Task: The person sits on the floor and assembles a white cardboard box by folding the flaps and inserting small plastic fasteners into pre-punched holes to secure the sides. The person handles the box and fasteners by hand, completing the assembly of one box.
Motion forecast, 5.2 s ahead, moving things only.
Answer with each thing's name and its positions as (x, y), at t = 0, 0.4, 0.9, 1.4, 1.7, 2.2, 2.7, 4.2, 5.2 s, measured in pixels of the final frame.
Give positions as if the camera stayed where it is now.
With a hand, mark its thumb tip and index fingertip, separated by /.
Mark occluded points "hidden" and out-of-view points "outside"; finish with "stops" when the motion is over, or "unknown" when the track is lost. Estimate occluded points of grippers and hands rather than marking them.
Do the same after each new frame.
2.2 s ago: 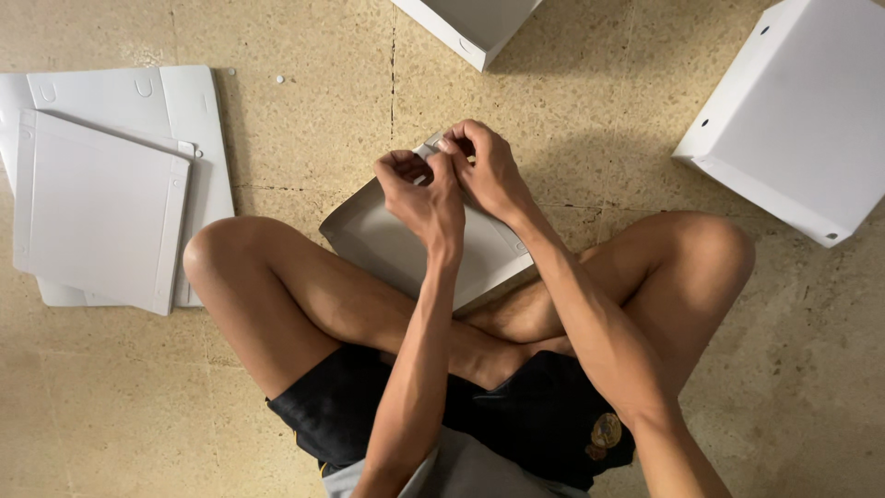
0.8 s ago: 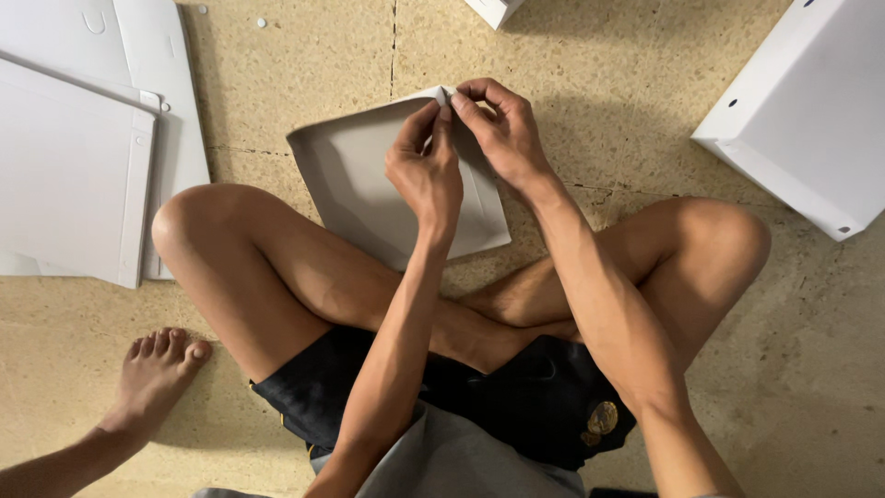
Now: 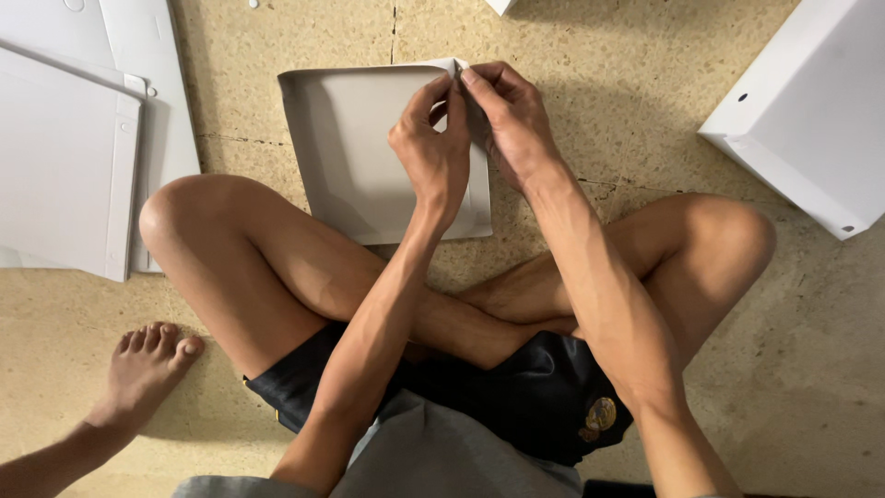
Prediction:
shallow white cardboard box lid with grey interior: (387, 155) (388, 156) (392, 162) (392, 164) (395, 167) (392, 170) (389, 172) (393, 173) (395, 180)
left hand: (458, 88)/(456, 74) (460, 90)/(456, 75) (456, 88)/(457, 87) (457, 95)/(458, 85) (451, 93)/(451, 88) (446, 95)/(453, 90) (442, 98)/(445, 101) (450, 100)/(443, 89) (452, 99)/(452, 94)

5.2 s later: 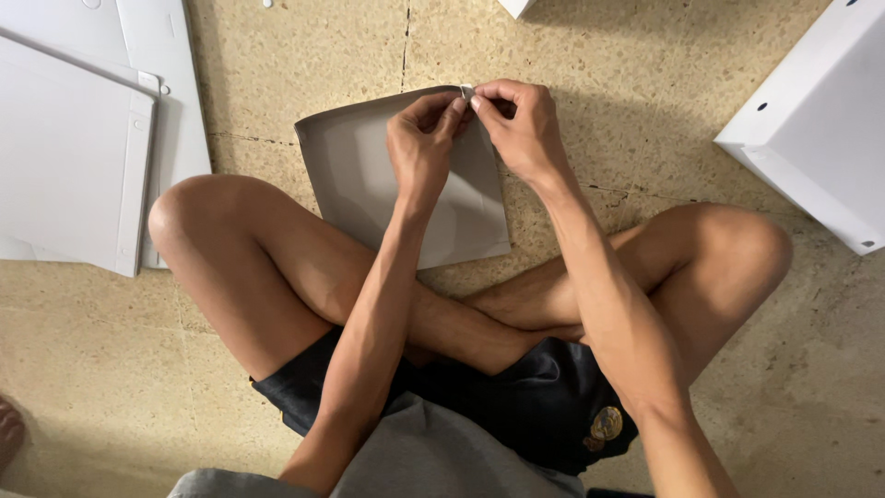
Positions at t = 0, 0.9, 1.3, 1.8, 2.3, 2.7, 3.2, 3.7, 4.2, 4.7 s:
shallow white cardboard box lid with grey interior: (405, 183) (404, 181) (402, 180) (402, 179) (401, 180) (395, 181) (446, 181) (480, 173) (476, 180) (471, 167)
left hand: (464, 103)/(464, 98) (455, 103)/(462, 95) (459, 101)/(464, 94) (459, 104)/(465, 97) (443, 112)/(465, 91) (427, 110)/(436, 105) (429, 82)/(427, 69) (429, 61)/(429, 67) (426, 75)/(439, 66) (397, 75)/(417, 82)
right hand: (471, 99)/(467, 99) (468, 113)/(464, 90) (472, 107)/(470, 99) (471, 112)/(460, 93) (453, 97)/(455, 91) (450, 99)/(454, 112) (451, 75)/(454, 80) (431, 76)/(436, 72) (524, 119)/(546, 93) (559, 98)/(561, 90)

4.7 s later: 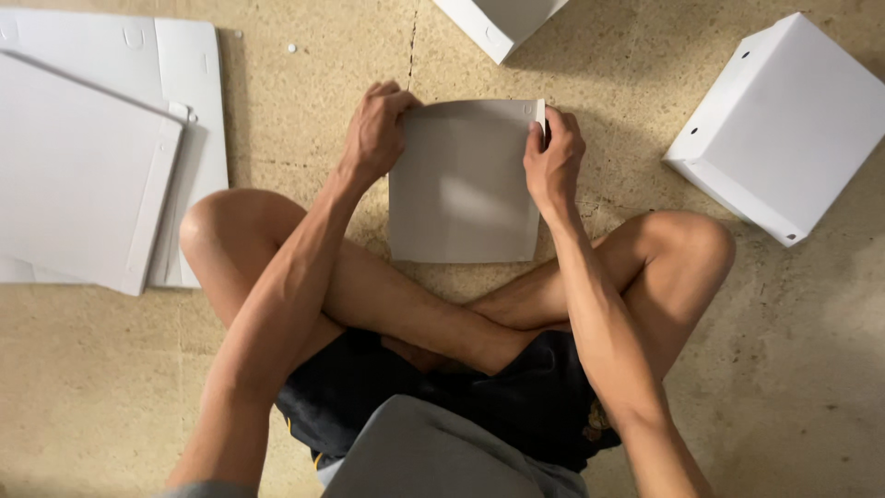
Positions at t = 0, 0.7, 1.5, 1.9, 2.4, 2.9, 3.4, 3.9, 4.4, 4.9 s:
shallow white cardboard box lid with grey interior: (465, 181) (470, 198) (463, 201) (475, 207) (474, 223) (469, 209) (469, 216) stops
left hand: (401, 104)/(418, 110) (497, 129)/(491, 125) (505, 123)/(502, 112) (501, 116)/(500, 110) (500, 150)/(506, 141) (406, 157)/(421, 142) (425, 151)/(433, 159) (425, 158)/(459, 153) (425, 154)/(431, 139) (435, 145)/(436, 144)
right hand: (537, 122)/(538, 116) (537, 117)/(528, 121) (529, 122)/(525, 116) (523, 127)/(511, 133) (512, 140)/(502, 125) (516, 134)/(511, 131) (509, 141)/(499, 147) (512, 142)/(499, 145) (514, 144)/(501, 138) (508, 142)/(497, 137)

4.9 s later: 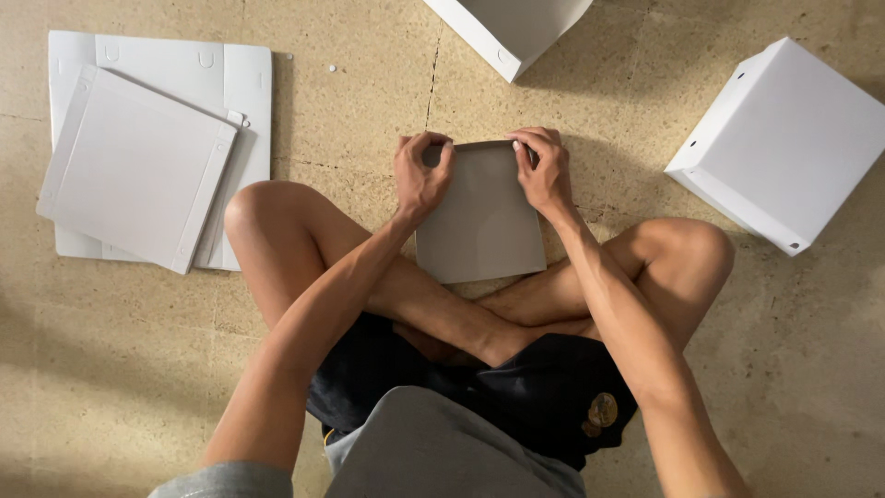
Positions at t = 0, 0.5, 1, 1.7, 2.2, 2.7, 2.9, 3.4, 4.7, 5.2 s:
shallow white cardboard box lid with grey interior: (480, 212) (478, 208) (469, 200) (432, 146) (417, 146) (396, 140) (395, 138) (396, 138) (390, 120) (389, 120)
left hand: (451, 146)/(452, 145) (446, 129)/(447, 143) (488, 147)/(492, 112) (501, 118)/(498, 105) (515, 159)/(500, 156) (485, 176)/(477, 180) (475, 186)/(470, 179) (471, 179)/(468, 183) (462, 162)/(460, 168) (456, 162)/(458, 168)
right hand: (517, 144)/(506, 139) (522, 135)/(510, 137) (518, 141)/(520, 115) (524, 141)/(523, 135) (519, 150)/(507, 149) (486, 166)/(479, 170) (470, 172)/(471, 174) (478, 177)/(474, 186) (469, 163)/(467, 171) (461, 166)/(461, 174)

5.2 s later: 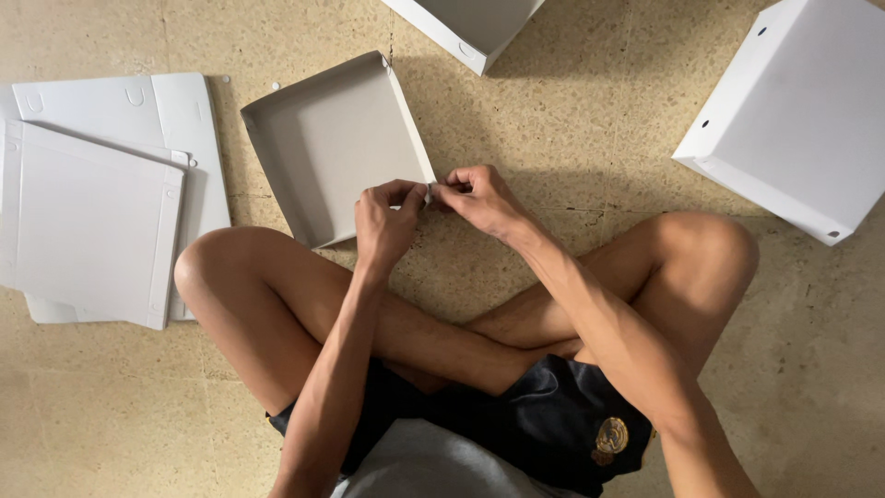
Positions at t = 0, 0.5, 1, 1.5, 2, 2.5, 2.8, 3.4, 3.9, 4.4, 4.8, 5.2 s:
shallow white cardboard box lid with grey interior: (342, 151) (341, 150) (340, 153) (336, 159) (333, 159) (329, 166) (325, 169) (333, 187) (381, 188) (424, 205) stops
left hand: (425, 188)/(429, 193) (427, 189)/(429, 192) (424, 193)/(428, 195) (428, 190)/(426, 194) (426, 196)/(425, 191) (423, 198)/(423, 195) (416, 200)/(417, 192) (419, 190)/(415, 185) (321, 134)/(319, 89) (365, 143)/(365, 149) (361, 135)/(367, 139) (364, 142)/(369, 151)
right hand: (432, 189)/(435, 197) (427, 192)/(435, 203) (430, 191)/(439, 205) (434, 194)/(437, 204) (428, 186)/(426, 195) (430, 195)/(426, 199) (425, 212)/(427, 218) (430, 193)/(436, 208) (474, 162)/(475, 166) (478, 136)/(473, 136) (480, 131)/(472, 130) (476, 133)/(465, 134)

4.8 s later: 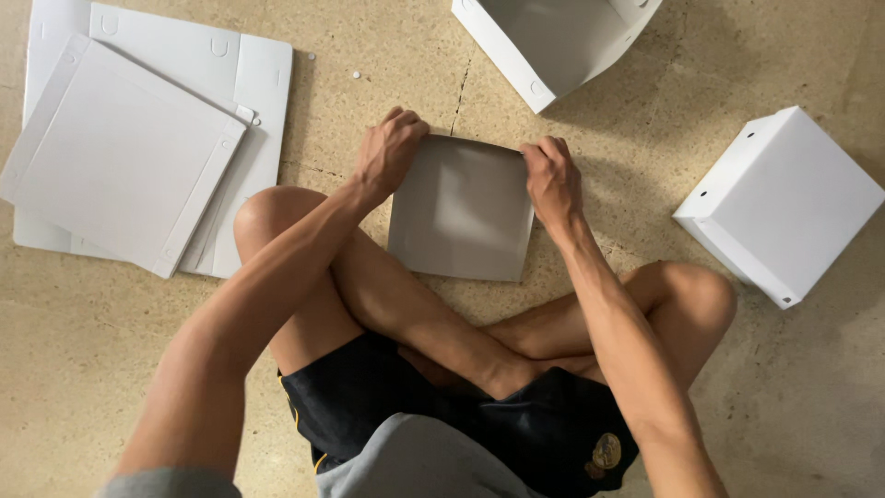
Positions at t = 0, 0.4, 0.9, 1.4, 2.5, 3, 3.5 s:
left hand: (419, 135)/(422, 141) (416, 143)/(417, 152) (417, 154)/(432, 106) (418, 137)/(426, 109) (422, 127)/(425, 139) (425, 124)/(426, 123) (399, 124)/(424, 98)
right hand: (530, 155)/(521, 153) (523, 157)/(511, 156) (529, 159)/(532, 130) (529, 160)/(527, 135) (521, 155)/(518, 142) (522, 151)/(519, 131) (521, 148)/(526, 119)

